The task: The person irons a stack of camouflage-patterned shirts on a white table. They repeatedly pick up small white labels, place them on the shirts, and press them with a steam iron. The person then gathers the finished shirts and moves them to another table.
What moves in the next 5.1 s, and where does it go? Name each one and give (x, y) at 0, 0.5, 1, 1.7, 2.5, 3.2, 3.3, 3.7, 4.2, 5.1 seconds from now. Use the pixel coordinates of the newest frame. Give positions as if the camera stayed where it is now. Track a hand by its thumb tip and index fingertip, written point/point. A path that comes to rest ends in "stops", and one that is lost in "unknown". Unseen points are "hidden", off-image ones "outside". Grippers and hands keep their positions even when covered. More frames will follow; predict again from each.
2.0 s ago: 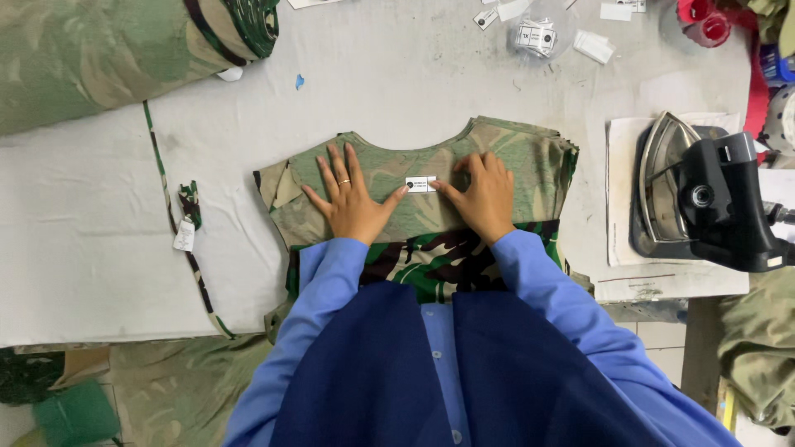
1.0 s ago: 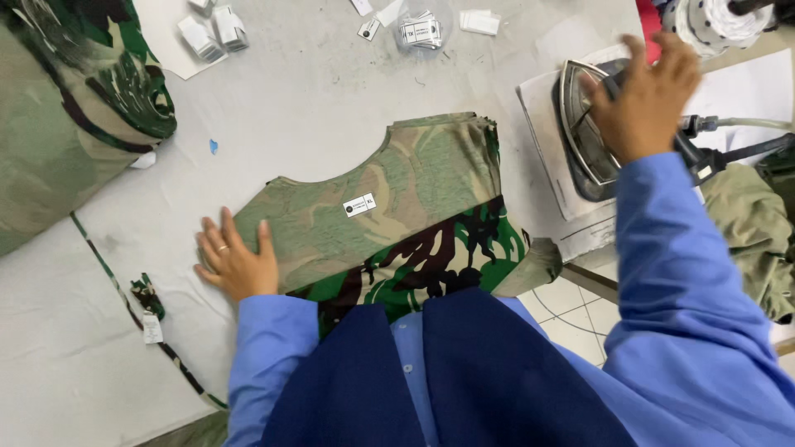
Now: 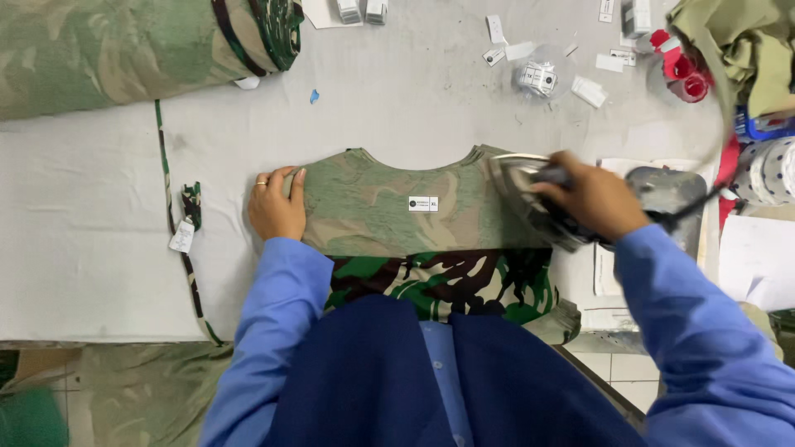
black steam iron: (559, 202) (675, 233) stops
small white label: hidden hidden hidden hidden hidden hidden hidden hidden (549, 69) (527, 209)
left hand: (304, 172)/(294, 172) (432, 284)/(436, 257) (408, 291)/(418, 273) (317, 174)/(311, 171) (421, 232)/(424, 197) (371, 192)/(349, 156) (370, 192)/(349, 156) (368, 190)/(348, 154) (367, 190)/(345, 154) (366, 198)/(346, 161)
right hand: (534, 190)/(550, 165) (575, 209)/(599, 177) (438, 306)/(447, 301) (534, 178)/(542, 172) (499, 158)/(505, 151) (533, 89)/(542, 75) (532, 89)/(541, 66) (536, 77)/(537, 70) (545, 74)/(552, 74) (522, 215)/(526, 204)

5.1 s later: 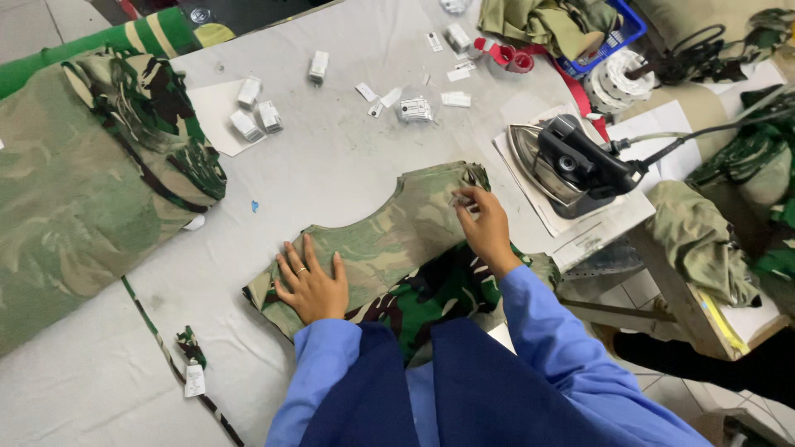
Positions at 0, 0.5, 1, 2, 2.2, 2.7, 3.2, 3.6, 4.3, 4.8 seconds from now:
black steam iron: (571, 164) (571, 164) (571, 164) (571, 164) (571, 164) (538, 168) (396, 228) (556, 164) (570, 160) (570, 160)
stack of camouflage shirt panels: (391, 261) (391, 261) (391, 261) (391, 261) (391, 261) (391, 261) (391, 261) (391, 261) (394, 278) (396, 281)
small white label: (461, 199) (528, 139) (381, 242) stops
left hand: (337, 257)/(306, 237) (341, 257)/(311, 238) (334, 259)/(301, 245) (369, 250)/(313, 233) (357, 252)/(312, 241) (274, 272)/(258, 273) (267, 277)/(256, 288) (319, 288)/(296, 279) (423, 320)/(413, 312) (439, 321)/(431, 312)
right hand: (458, 204)/(456, 195) (559, 131)/(547, 120) (387, 239)/(384, 227) (391, 237)/(407, 217) (414, 217)/(422, 197) (505, 157)/(515, 140) (366, 258)/(361, 226) (526, 134)/(541, 124) (431, 308)/(439, 304) (460, 311)/(458, 306)

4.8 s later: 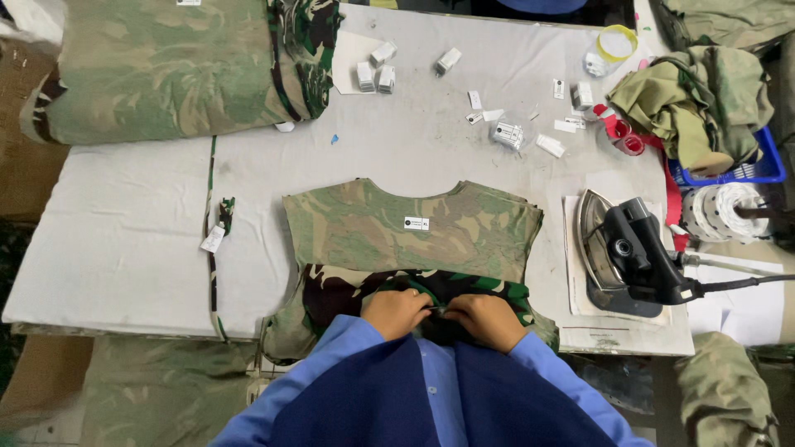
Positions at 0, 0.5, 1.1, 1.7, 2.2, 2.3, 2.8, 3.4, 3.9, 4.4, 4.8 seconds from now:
small white label: hidden hidden hidden hidden hidden hidden hidden hidden (510, 132) (470, 170) (418, 227)
left hand: (428, 313)/(426, 303) (431, 304)/(434, 293) (429, 296)/(419, 294) (406, 290)/(400, 292) (386, 263)/(392, 262) (398, 255)/(392, 253) (339, 204)/(331, 199) (363, 200)/(354, 177) (361, 207)/(342, 181) (360, 208)/(343, 181) (394, 226)/(367, 194)
right hand: (451, 316)/(452, 312) (457, 294)/(456, 291) (448, 302)/(453, 302) (447, 312)/(459, 306) (464, 273)/(468, 269) (452, 275)/(460, 267) (488, 211)/(497, 208) (499, 161)/(507, 156) (510, 136)/(515, 136) (468, 173)/(470, 165) (426, 225)/(447, 215)

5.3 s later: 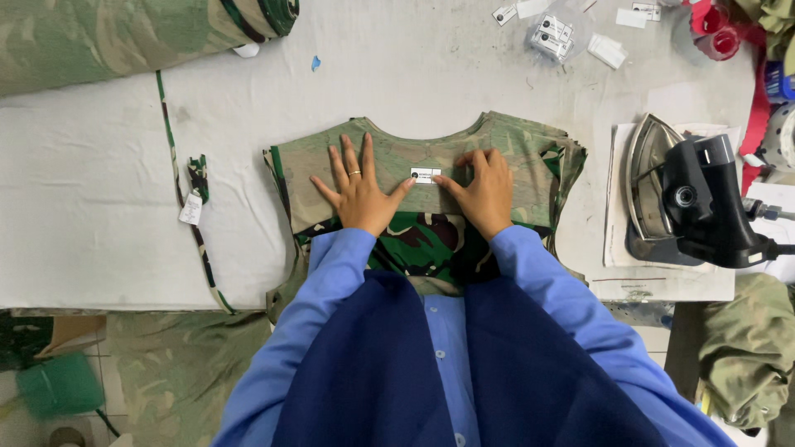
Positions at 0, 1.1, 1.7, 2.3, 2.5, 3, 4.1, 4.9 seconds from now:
black steam iron: (696, 195) (661, 186) (479, 179) (690, 199) stops
left hand: (410, 182)/(367, 136) (319, 148)/(307, 137) (340, 212)/(327, 205) (412, 237)/(408, 237) (427, 281)/(424, 245) (318, 167)/(321, 161) (329, 169)/(300, 139) (354, 157)/(324, 125)
right hand: (437, 181)/(464, 167) (647, 149)/(673, 136) (446, 186)/(456, 154) (544, 186)/(579, 155) (438, 271)/(443, 258) (532, 169)/(536, 153) (523, 134)/(559, 98) (432, 188)/(435, 173)

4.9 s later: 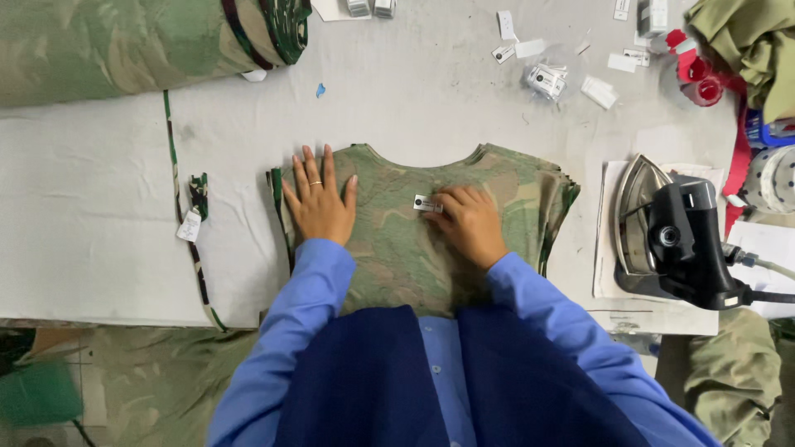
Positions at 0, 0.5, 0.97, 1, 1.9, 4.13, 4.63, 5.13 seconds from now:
black steam iron: (678, 233) (678, 233) (678, 233) (678, 233) (463, 192) (684, 219) stops
stack of camouflage shirt panels: (416, 238) (416, 238) (416, 238) (416, 238) (416, 238) (408, 231) (412, 231) (402, 254)
left hand: (355, 181)/(328, 149) (409, 210)/(364, 161) (409, 209)/(368, 161) (410, 208)/(369, 161) (310, 166)/(306, 159) unknown
right hand: (430, 215)/(434, 201) (439, 206)/(464, 193) (439, 208)/(465, 193) (439, 208)/(465, 192) (426, 223)/(430, 181) (530, 360)/(568, 338) (507, 341)/(523, 322) (502, 361)/(512, 340)

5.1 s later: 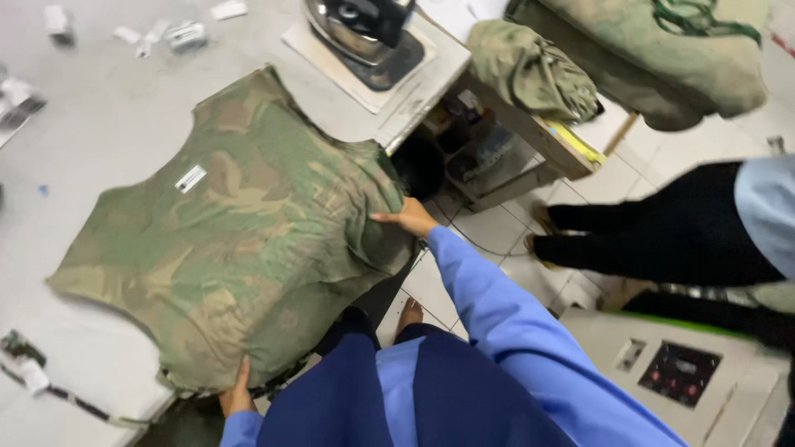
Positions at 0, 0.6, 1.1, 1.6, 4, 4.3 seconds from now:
stack of camouflage shirt panels: (248, 236) (256, 337) outside outside outside outside
left hand: (246, 355)/(242, 366) outside outside outside (228, 358)/(215, 356) (374, 375)/(368, 389)
right hand: (373, 216)/(376, 202) (434, 146)/(424, 114) outside outside (240, 244)/(220, 238) (235, 344)/(191, 355)

